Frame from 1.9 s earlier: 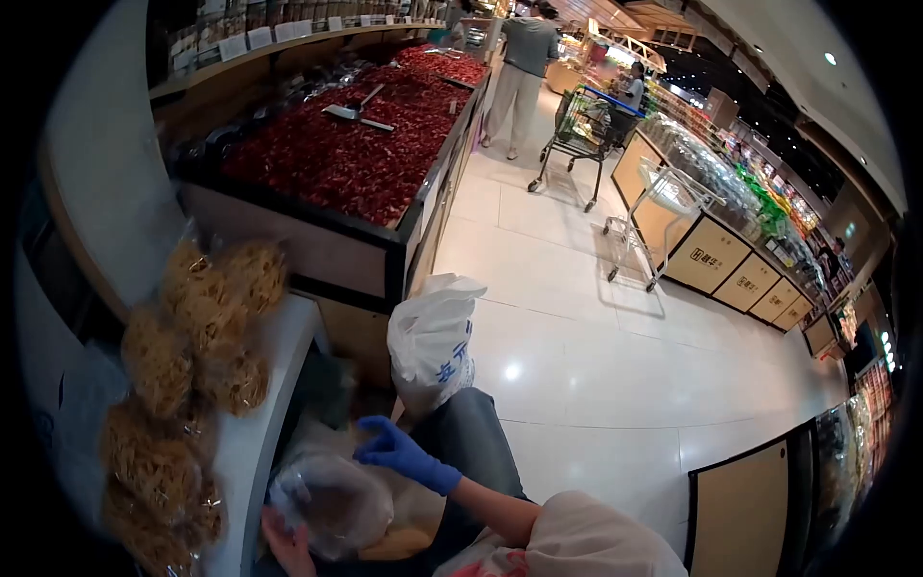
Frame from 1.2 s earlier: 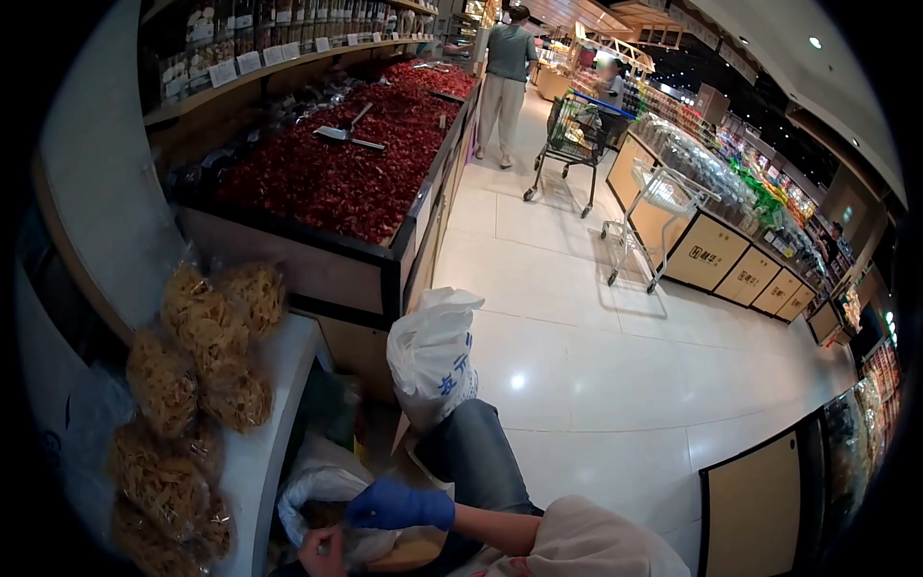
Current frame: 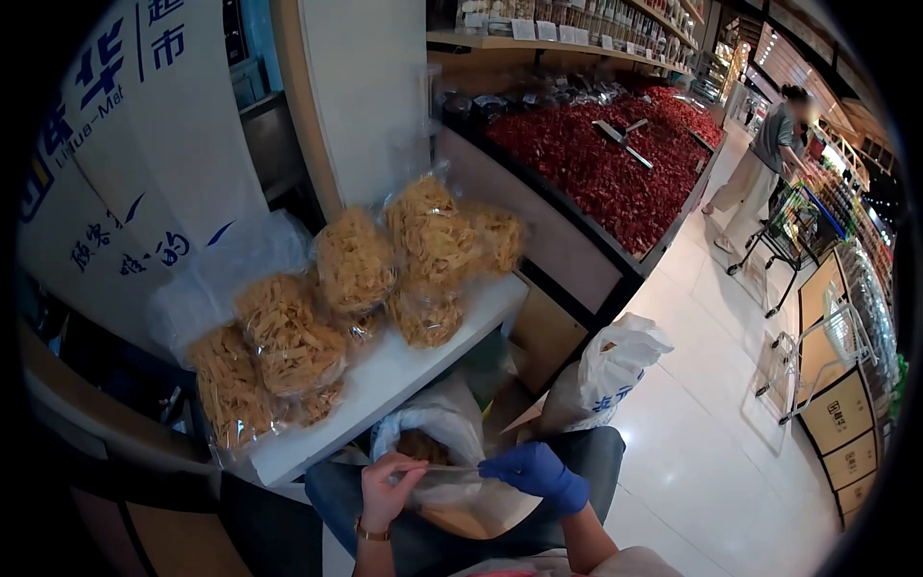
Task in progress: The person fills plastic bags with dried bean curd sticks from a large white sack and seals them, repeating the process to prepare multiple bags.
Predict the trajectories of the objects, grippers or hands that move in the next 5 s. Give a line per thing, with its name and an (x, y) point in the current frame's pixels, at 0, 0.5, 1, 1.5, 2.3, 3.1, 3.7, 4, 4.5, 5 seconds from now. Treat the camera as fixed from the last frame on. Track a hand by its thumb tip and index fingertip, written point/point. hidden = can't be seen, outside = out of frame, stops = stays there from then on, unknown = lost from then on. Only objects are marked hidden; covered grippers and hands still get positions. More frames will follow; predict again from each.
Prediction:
clear plastic bag: (450, 486) (445, 474) (444, 452) (531, 298) (524, 81) (484, 98) hidden hidden hidden hidden
left hand: (422, 465)/(421, 458) (395, 456)/(401, 454) (352, 421)/(358, 413) (420, 397)/(414, 378) (441, 395)/(448, 371) (444, 402)/(442, 387) stops
right hand: (495, 471)/(482, 461) (499, 467)/(489, 456) (512, 444)/(500, 432) (603, 323)/(585, 312) (527, 104)/(534, 90) (486, 89)/(493, 84) (515, 359)/(503, 345) (498, 398)/(496, 381) (497, 402)/(494, 395) (494, 390)/(496, 389)

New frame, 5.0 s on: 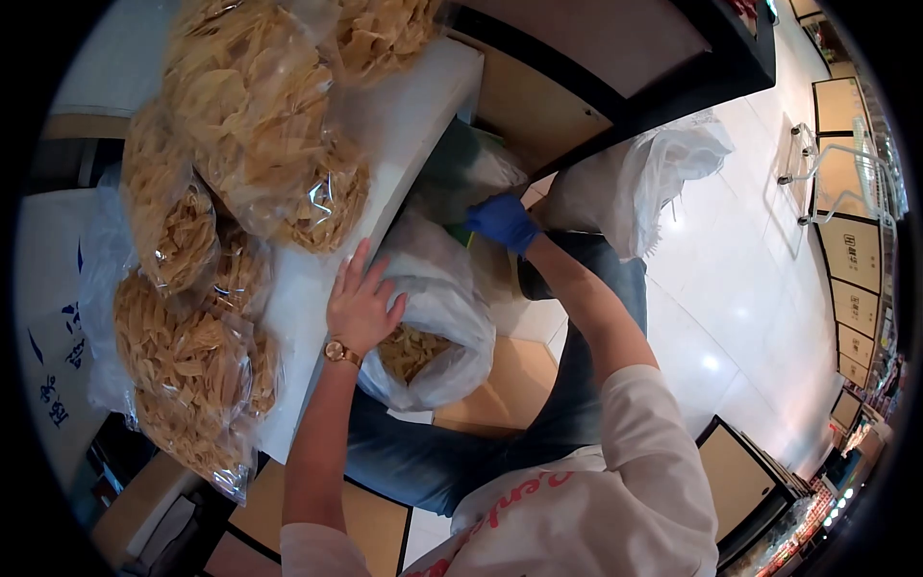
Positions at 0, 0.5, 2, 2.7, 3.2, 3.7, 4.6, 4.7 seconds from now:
clear plastic bag: (483, 180) (472, 290) (473, 483) (448, 521) (454, 490) (465, 474) (479, 469) (483, 473)
left hand: (400, 292)/(387, 287) (390, 292)/(385, 269) (412, 490)/(410, 489) (522, 545)/(503, 551) (507, 527)/(494, 530) (503, 500)/(493, 503) stops
right hand: (471, 218)/(473, 213) (534, 342)/(520, 330) (605, 476)/(622, 462) (522, 552)/(502, 544) (517, 511)/(499, 494) (507, 479)/(505, 459) (502, 505)/(524, 453) (504, 501)/(520, 451)

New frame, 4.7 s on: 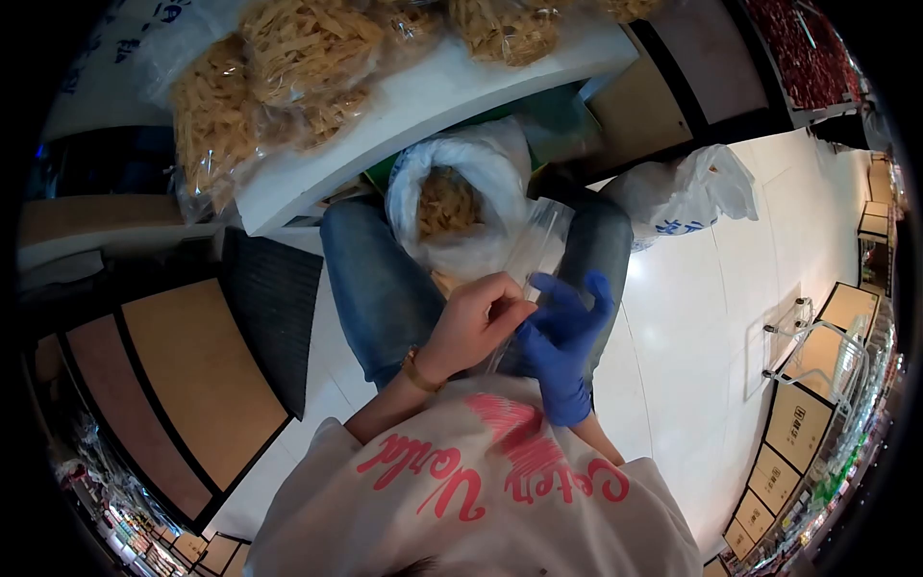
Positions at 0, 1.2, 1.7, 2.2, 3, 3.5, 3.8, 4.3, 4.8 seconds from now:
clear plastic bag: (526, 267) (543, 261) (580, 268) (605, 244) (648, 278) (601, 300) (584, 336) (558, 342) (557, 343)
left hand: (529, 306)/(512, 308) (560, 328)/(543, 326) (592, 415)/(587, 407) (543, 162)/(551, 156) (647, 299)/(688, 225) (598, 354)/(650, 320) (602, 361)/(636, 324) (582, 352)/(600, 325) (579, 360)/(606, 338)
right hand: (520, 321)/(574, 257) (547, 312)/(534, 267) (588, 194)/(550, 181) (638, 202)/(569, 164) (610, 272)/(610, 223) (551, 322)/(547, 282) (548, 350)/(541, 315) (526, 361)/(514, 332) (520, 360)/(509, 335)

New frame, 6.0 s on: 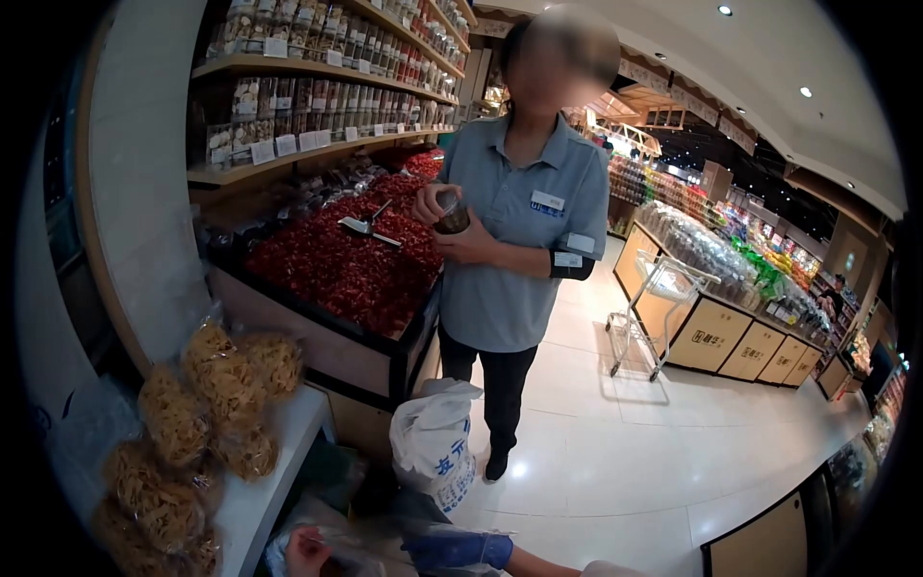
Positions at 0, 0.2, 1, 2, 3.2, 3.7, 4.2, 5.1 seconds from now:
clear plastic bag: (397, 548) (396, 547) (400, 576) (391, 571) (421, 570) (417, 572) (429, 570) outside
small piece of green pickle: hidden hidden hidden hidden (410, 456) (397, 451) (380, 513) hidden
left hand: (326, 547)/(316, 529) (307, 537)/(305, 528) unknown
right hand: (424, 557)/(405, 546) (422, 557)/(403, 551) outside/(385, 563) outside/(376, 576) outside/(394, 563) outside/(393, 564) outside/(392, 568) outside

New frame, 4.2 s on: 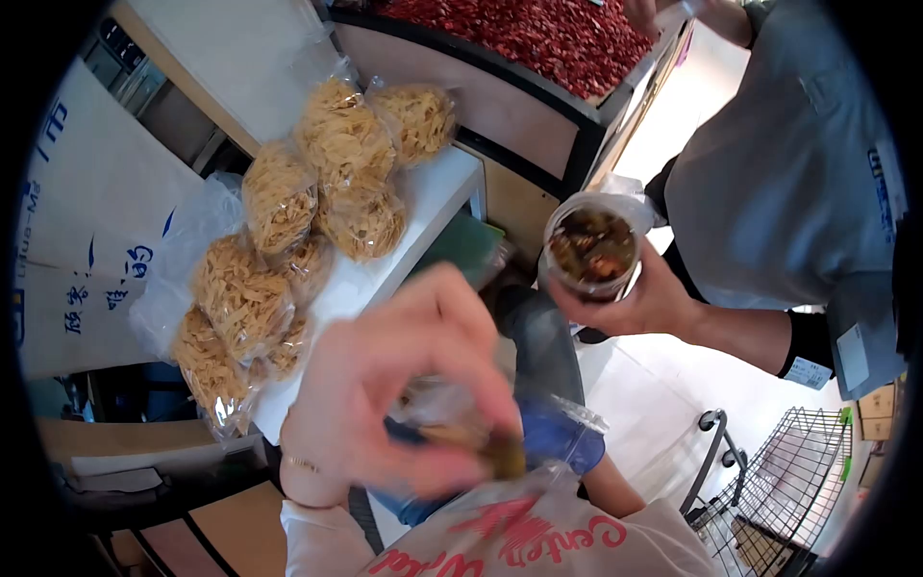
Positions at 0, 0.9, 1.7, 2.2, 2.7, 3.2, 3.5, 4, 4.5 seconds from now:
clear plastic bag: (531, 426) (476, 429) (462, 420) (460, 422) (455, 419) (456, 404) (474, 375) (500, 343) (509, 343)
left hand: (483, 432)/(496, 375) (302, 514)/(333, 464) (276, 401)/(281, 369) (286, 386)/(286, 361) (296, 393)/(295, 361) (332, 395)/(319, 366) (328, 393)/(314, 366) (336, 392)/(323, 365) (344, 389)/(332, 362)
right hand: (501, 433)/(491, 406) (461, 448)/(455, 416) (447, 439)/(442, 412) (443, 447)/(440, 420) (443, 439)/(436, 413) (441, 415)/(432, 381) (468, 392)/(467, 356) (571, 329)/(529, 293) (552, 342)/(520, 310)

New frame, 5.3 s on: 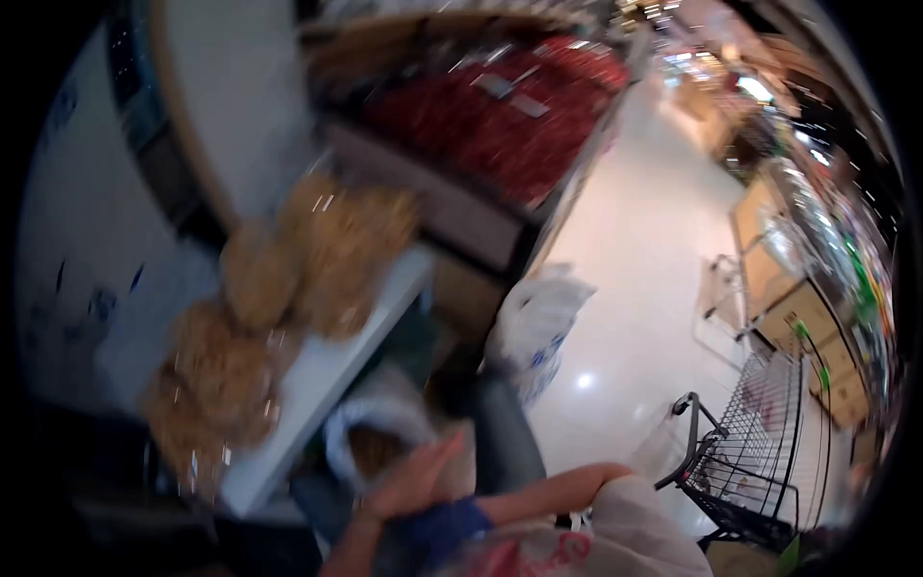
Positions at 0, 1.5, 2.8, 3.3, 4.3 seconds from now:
clear plastic bag: (425, 519) (349, 487) (318, 465) (339, 491) (386, 489)
handful of dried bean curd sticks: hidden hidden (360, 453) (370, 445) (375, 425)
left hand: (461, 491)/(455, 433) (346, 520)/(336, 509) (317, 486)/(309, 494) (351, 489)/(347, 480) (363, 488)/(366, 480)
right hand: (433, 557)/(406, 546) (379, 512)/(354, 495) (357, 453)/(359, 440) (374, 452)/(367, 438) (370, 433)/(367, 416)

